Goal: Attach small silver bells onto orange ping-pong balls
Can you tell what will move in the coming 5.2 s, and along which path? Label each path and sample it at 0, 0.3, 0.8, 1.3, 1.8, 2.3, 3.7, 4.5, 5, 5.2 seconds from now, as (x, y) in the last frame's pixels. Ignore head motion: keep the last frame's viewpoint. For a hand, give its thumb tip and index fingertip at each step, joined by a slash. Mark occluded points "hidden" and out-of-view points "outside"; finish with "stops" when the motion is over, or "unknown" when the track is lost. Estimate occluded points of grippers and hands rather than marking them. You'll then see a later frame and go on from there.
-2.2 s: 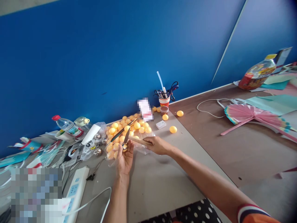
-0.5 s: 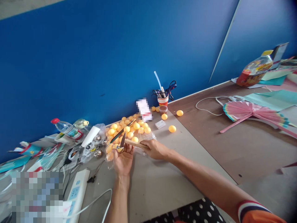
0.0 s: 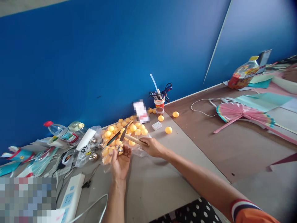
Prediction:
small hammer with wooden handle: (138, 141) (139, 145) (141, 145) (143, 145) (143, 147) (162, 159) stops
orange ping-pong ball with silver studs: (120, 151) (124, 150) (127, 149) (131, 148) (130, 148) (130, 149) (133, 151) (137, 156) (140, 160) (140, 160)
small white cardboard box: (157, 126) (157, 126) (157, 126) (157, 126) (157, 126) (157, 126) (142, 141) (139, 147) (137, 148) (135, 149)
left hand: (115, 148)/(121, 146) (122, 148)/(124, 145) (125, 148)/(126, 145) (128, 148)/(127, 145) (129, 148)/(128, 145) (129, 148)/(128, 145) (136, 151)/(134, 148) (141, 154)/(135, 142) (138, 151)/(131, 142) (135, 149)/(131, 144)
right hand: (142, 148)/(142, 148) (142, 151)/(141, 150) (143, 148)/(143, 148) (144, 141)/(143, 140) (146, 145)/(147, 144) (150, 135)/(148, 131) (144, 147)/(139, 139) (140, 156)/(135, 144) (144, 149)/(137, 146) (143, 150)/(136, 148)

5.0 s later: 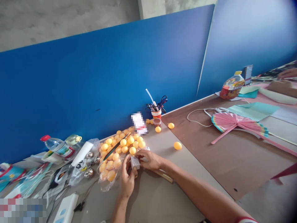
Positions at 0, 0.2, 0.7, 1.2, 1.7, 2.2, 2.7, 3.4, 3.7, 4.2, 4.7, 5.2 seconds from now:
left hand: (136, 165)/(129, 156) (132, 163)/(129, 158) (130, 162)/(132, 161) (132, 163)/(133, 160) (135, 165)/(134, 159) (134, 165)/(134, 158) (134, 165)/(133, 157) (133, 164)/(131, 156) (133, 165)/(132, 159) (133, 167)/(132, 157) stops
right hand: (143, 163)/(135, 159) (141, 164)/(134, 162) (139, 164)/(130, 158) (139, 168)/(135, 163) (140, 165)/(136, 161) (142, 162)/(138, 160) (143, 162)/(139, 161) (143, 160)/(140, 161) stops

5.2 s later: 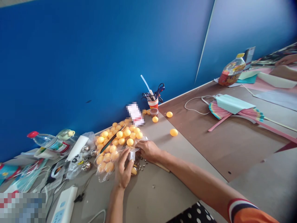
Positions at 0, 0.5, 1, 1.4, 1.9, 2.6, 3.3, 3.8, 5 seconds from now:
small white cardboard box: (132, 155) (130, 154) (128, 153) (128, 152) (122, 151) (129, 152) (118, 152) (118, 152) (131, 152)
left hand: (130, 159)/(130, 149) (127, 156)/(128, 148) (128, 157)/(125, 147) (128, 157)/(125, 147) (121, 154)/(119, 148) (129, 157)/(127, 148) (119, 155)/(115, 148) (116, 155)/(117, 147) (129, 160)/(131, 149)

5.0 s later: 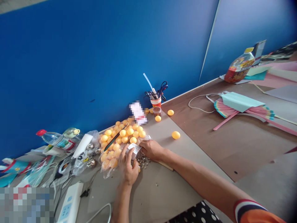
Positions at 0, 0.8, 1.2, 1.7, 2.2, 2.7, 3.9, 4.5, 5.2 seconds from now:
small white cardboard box: (134, 150) (122, 150) (120, 149) (119, 149) (119, 149) (119, 148) (120, 148) (121, 148) (122, 148)
left hand: (132, 158)/(134, 148) (124, 153)/(120, 146) (114, 154)/(119, 147) (115, 153)/(118, 147) (116, 153)/(119, 147) (115, 153)/(119, 147) (117, 152)/(119, 148) stops

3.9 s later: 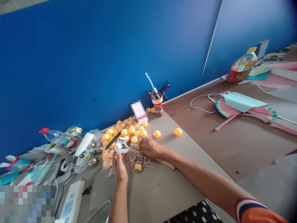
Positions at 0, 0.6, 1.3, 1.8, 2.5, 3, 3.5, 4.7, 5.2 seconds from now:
small white cardboard box: (122, 147) (122, 146) (124, 147) (127, 151) (135, 145) (136, 149) (128, 149) (136, 149) (136, 149)
right hand: (142, 150)/(140, 153) (143, 150)/(137, 149) (143, 148)/(138, 147) (137, 154)/(135, 144) (142, 144)/(143, 143) (142, 145)/(142, 146) (140, 150)/(138, 152) (147, 148)/(136, 143) (145, 146)/(138, 144)

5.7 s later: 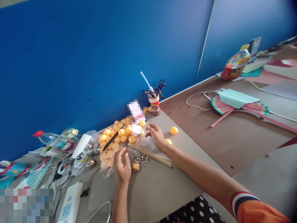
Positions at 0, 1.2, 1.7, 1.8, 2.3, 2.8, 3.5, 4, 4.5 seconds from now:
small white cardboard box: (136, 129) (134, 145) (134, 146) (134, 147) (132, 146) (134, 144) stops
left hand: (126, 154)/(125, 148) (130, 154)/(131, 151) (129, 153)/(130, 151) (127, 153)/(129, 151) (130, 155)/(132, 155) (137, 159)/(138, 158) (137, 159)/(138, 160) (136, 160)/(137, 159) (138, 167)/(140, 162)
right hand: (149, 128)/(148, 126) (143, 139)/(139, 139) (143, 139)/(139, 139) (143, 140)/(138, 140) (141, 154)/(137, 156) (142, 155)/(141, 155) (142, 153)/(140, 155) (142, 152)/(139, 153) (142, 154)/(140, 155)

